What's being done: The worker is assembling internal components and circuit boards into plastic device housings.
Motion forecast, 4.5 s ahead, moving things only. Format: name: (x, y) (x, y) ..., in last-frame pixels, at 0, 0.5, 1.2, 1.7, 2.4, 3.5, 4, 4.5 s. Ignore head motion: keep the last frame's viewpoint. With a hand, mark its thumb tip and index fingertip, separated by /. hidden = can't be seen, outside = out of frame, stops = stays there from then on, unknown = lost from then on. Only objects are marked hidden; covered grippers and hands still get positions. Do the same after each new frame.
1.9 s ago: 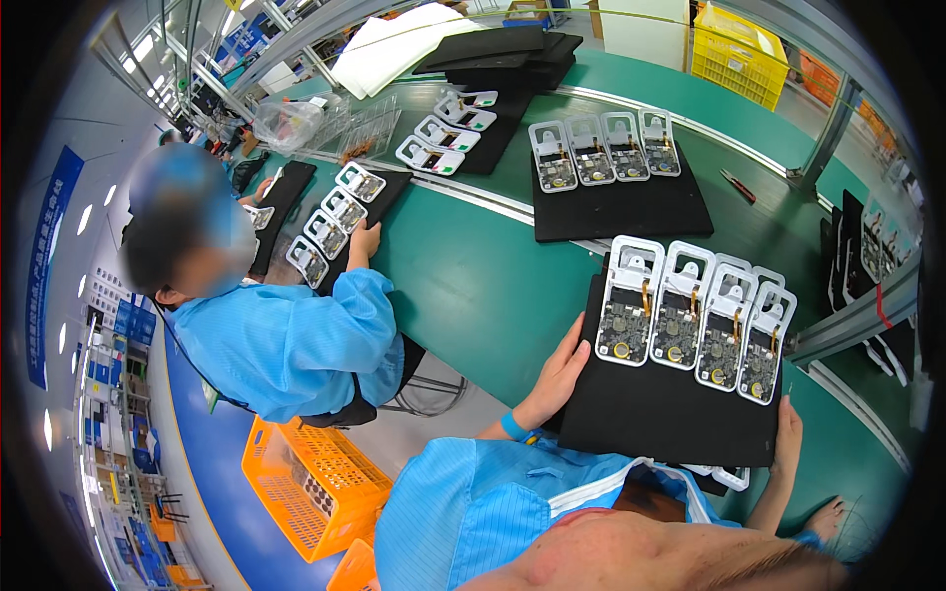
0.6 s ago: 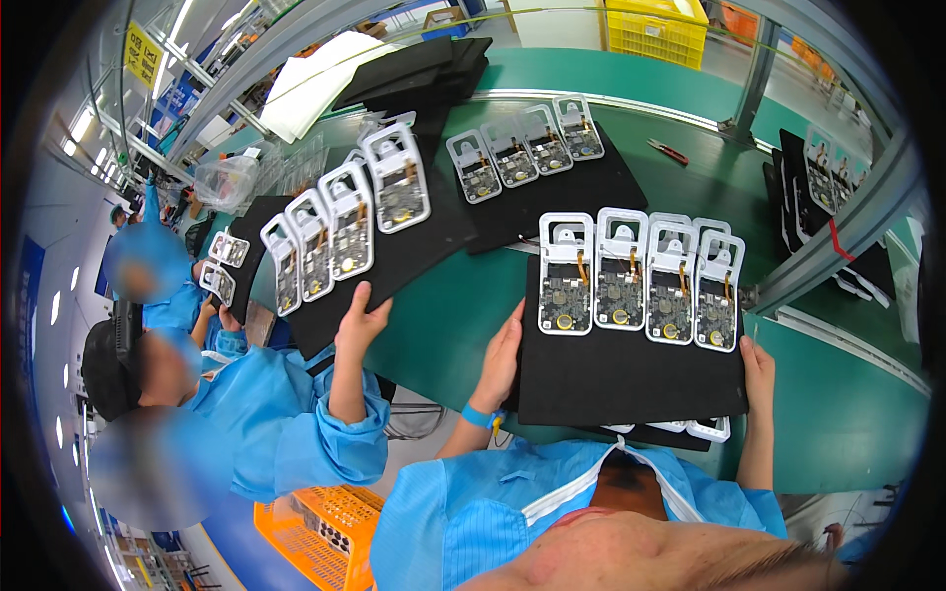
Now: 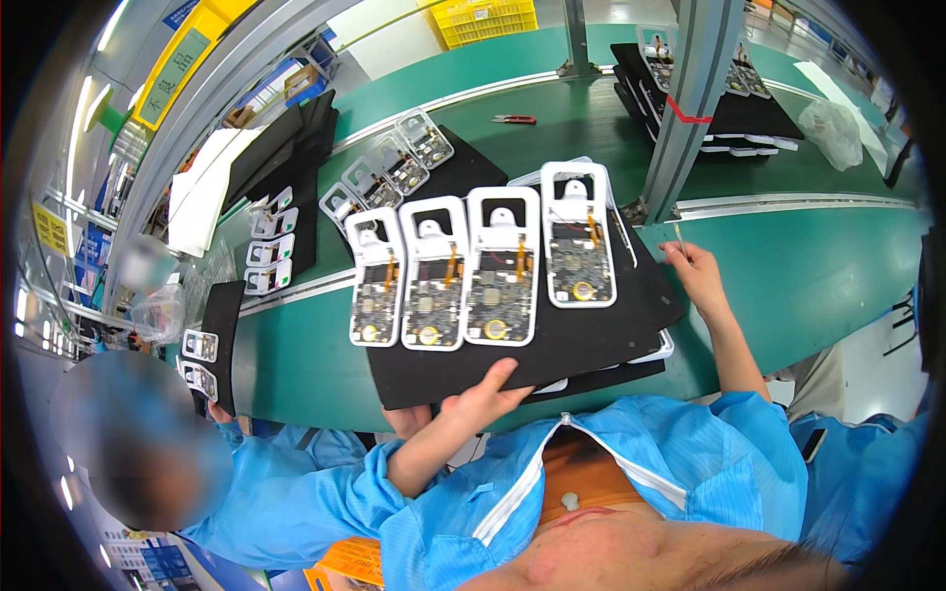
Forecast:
black foam tray with four white device housings: (510, 295) (510, 295) (543, 294) (527, 295) (517, 301) (539, 299) (545, 306) (537, 309)
metal tweezers: (678, 235) (665, 233) (669, 239) (679, 227) (692, 209) (690, 201) (680, 207) (671, 219)
left hand: (483, 359)/(517, 353) (529, 369)/(572, 366) (445, 356)/(419, 316) (449, 377)/(421, 333) (457, 382)/(422, 333) (462, 384)/(427, 333) (448, 377)/(414, 328) (448, 376)/(420, 336)
right hand: (669, 244)/(662, 251) (658, 248)/(650, 253) (651, 254)/(650, 249) (662, 237)/(657, 228) (668, 231)/(661, 222) (668, 227)/(661, 218) (656, 228)/(653, 223) (652, 237)/(646, 233)

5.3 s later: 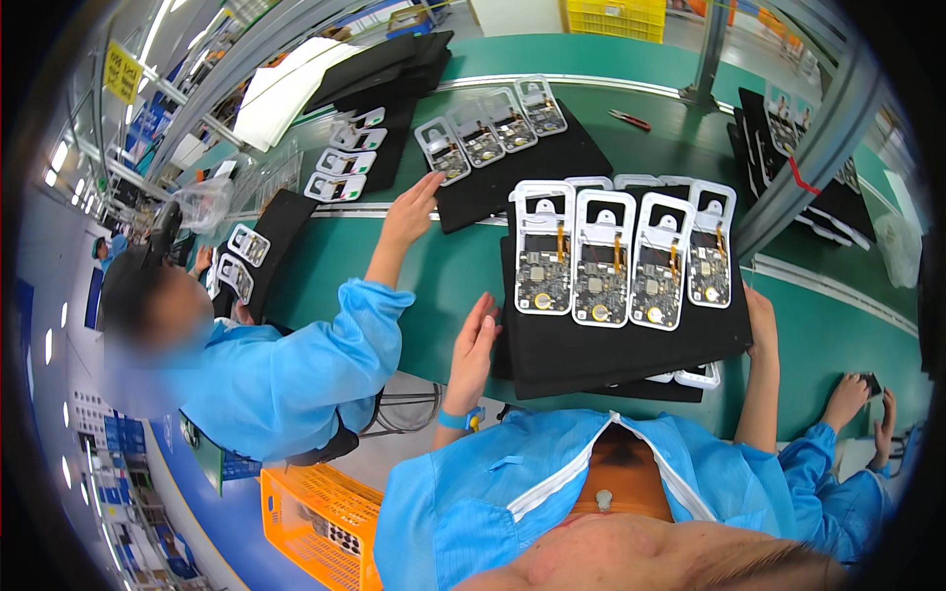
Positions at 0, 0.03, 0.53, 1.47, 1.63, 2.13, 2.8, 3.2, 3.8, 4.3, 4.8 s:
left hand: (489, 320)/(486, 296) (487, 315)/(487, 294) (464, 256)/(453, 243) (473, 228)/(453, 214) (474, 227)/(454, 214) (476, 226)/(456, 212) (397, 129)/(359, 135) (408, 163)/(386, 173) (265, 179)/(253, 212) (398, 528)/(385, 447) (431, 502)/(499, 521)
right hand: (743, 282)/(729, 288) (743, 283)/(728, 289) (742, 290)/(730, 291) (746, 298)/(737, 294) (739, 291)/(730, 287) (734, 292)/(726, 287) (752, 306)/(745, 301) (748, 305)/(741, 300) (670, 267)/(658, 261) (740, 291)/(730, 287) (743, 297)/(734, 292)

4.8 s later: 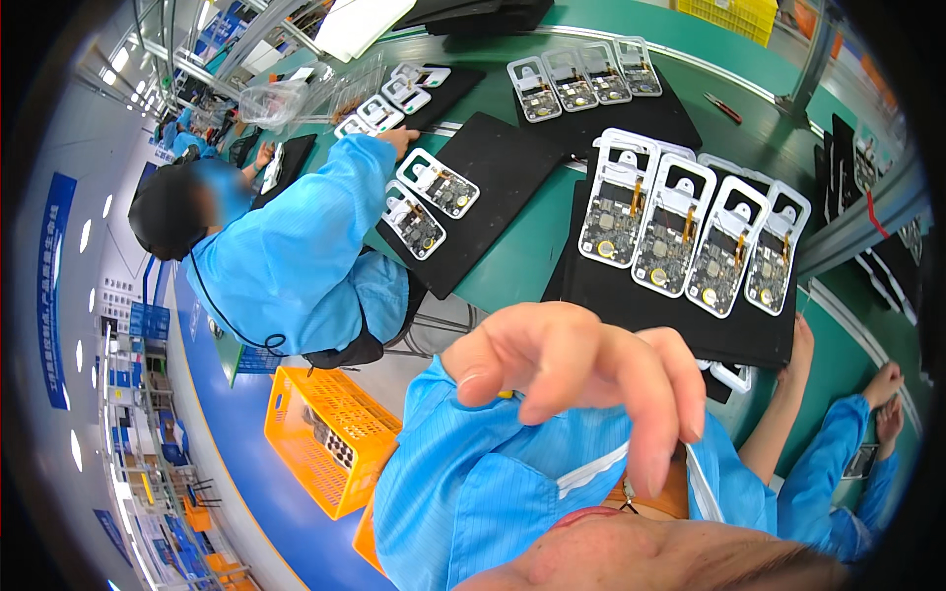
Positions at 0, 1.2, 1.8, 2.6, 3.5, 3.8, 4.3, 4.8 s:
metal tweezers: hidden hidden hidden (863, 357) (762, 158) (754, 170) (829, 184) (839, 253)
left hand: (465, 400)/(533, 437) (437, 289)/(507, 339) (471, 270)/(521, 320) (607, 172)/(613, 166) (728, 189)/(719, 175) (720, 184)/(715, 171) (745, 215)/(758, 203) (755, 226)/(747, 228)
right hand: (789, 315)/(782, 307) (793, 317)/(786, 309) (793, 318)/(786, 309) (861, 347)/(840, 333) (756, 177)/(761, 180) (749, 185)/(752, 189) (829, 171)/(796, 180) (816, 237)/(814, 227)

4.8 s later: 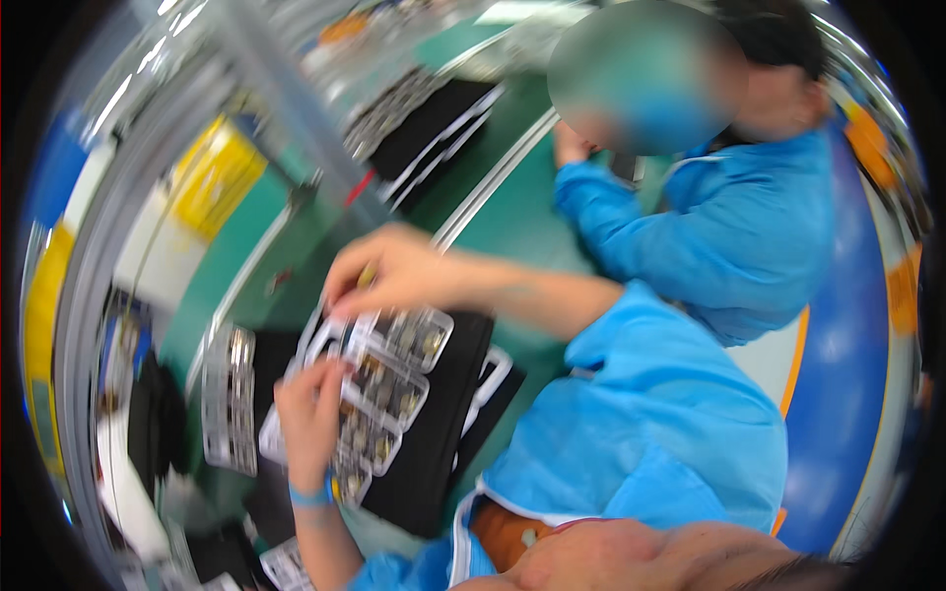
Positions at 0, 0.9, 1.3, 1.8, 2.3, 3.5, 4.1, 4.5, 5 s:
metal tweezers: (364, 279) (418, 275) (403, 293) (387, 332) (394, 304) (396, 331) (390, 329) (388, 336) (389, 337)
left hand: (338, 370)/(344, 371) (381, 328)/(380, 318) (386, 332)/(382, 324) (370, 357)/(363, 349) (384, 339)/(374, 328) (383, 346)/(377, 339) (379, 354)/(372, 345) (403, 378)/(396, 357) (405, 380)/(392, 354)
right hand: (340, 320)/(337, 312) (424, 274)/(422, 273) (409, 293)/(409, 289) (397, 322)/(407, 321) (402, 297)/(411, 302) (406, 322)/(416, 325) (399, 320)/(402, 318) (395, 328)/(394, 323) (396, 326)/(392, 322)

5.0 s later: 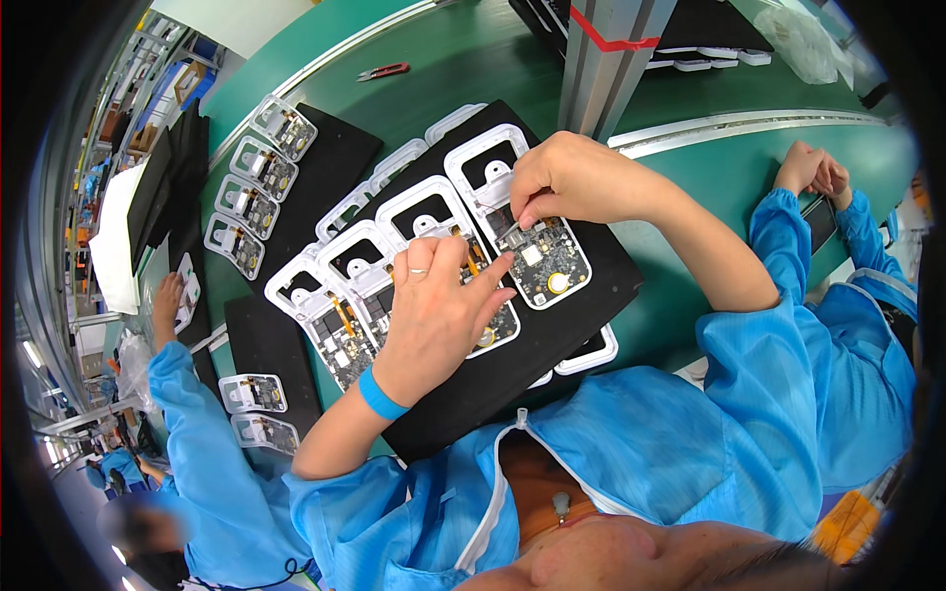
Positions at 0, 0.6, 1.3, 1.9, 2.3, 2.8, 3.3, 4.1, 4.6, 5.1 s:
metal tweezers: (511, 229) (513, 227) (514, 227) (512, 222) (515, 222) (527, 219) (528, 219) (525, 223) (521, 225) (517, 225)
right hand: (529, 222)/(527, 214) (530, 219)/(530, 213) (532, 222)/(530, 214) (532, 220)/(527, 211) (533, 225)/(529, 214) (546, 221)/(542, 210) (547, 221)/(541, 210) (543, 224)/(537, 214) (539, 221)/(531, 214) (536, 221)/(531, 213)

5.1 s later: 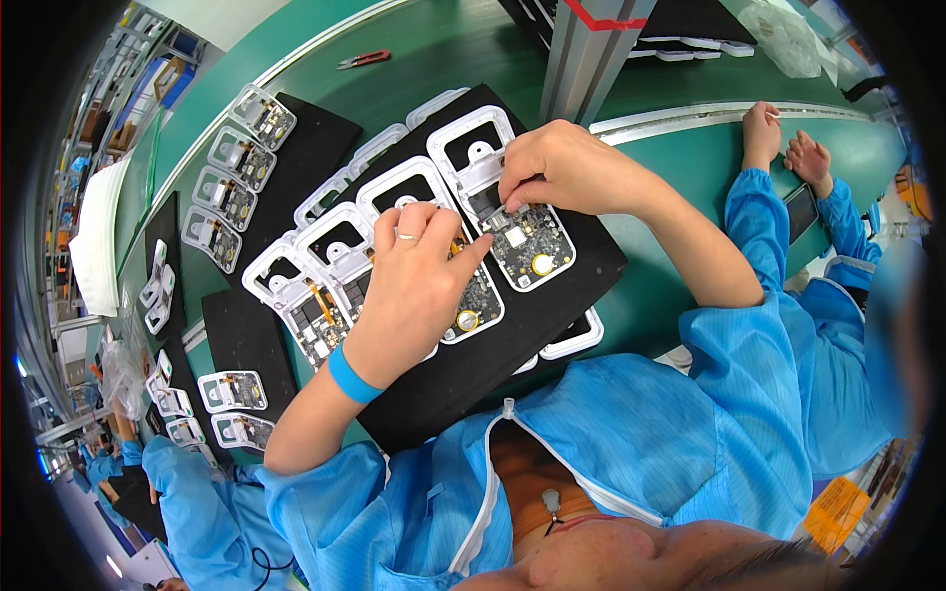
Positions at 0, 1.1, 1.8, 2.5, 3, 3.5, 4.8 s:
metal tweezers: (500, 210) (500, 212) (500, 214) (499, 218) (508, 205) (554, 167) (557, 195)
left hand: (459, 268)/(485, 246) (447, 270)/(482, 238) (456, 271)/(483, 237) (452, 264)/(483, 237) (456, 275)/(484, 243) (478, 229)/(497, 205) (499, 189)/(498, 180)
right hand: (519, 206)/(514, 198) (517, 210)/(515, 200) (522, 214)/(520, 204) (523, 222)/(527, 207) (528, 200)/(527, 190) (546, 187)/(546, 173) (558, 192)/(555, 207)

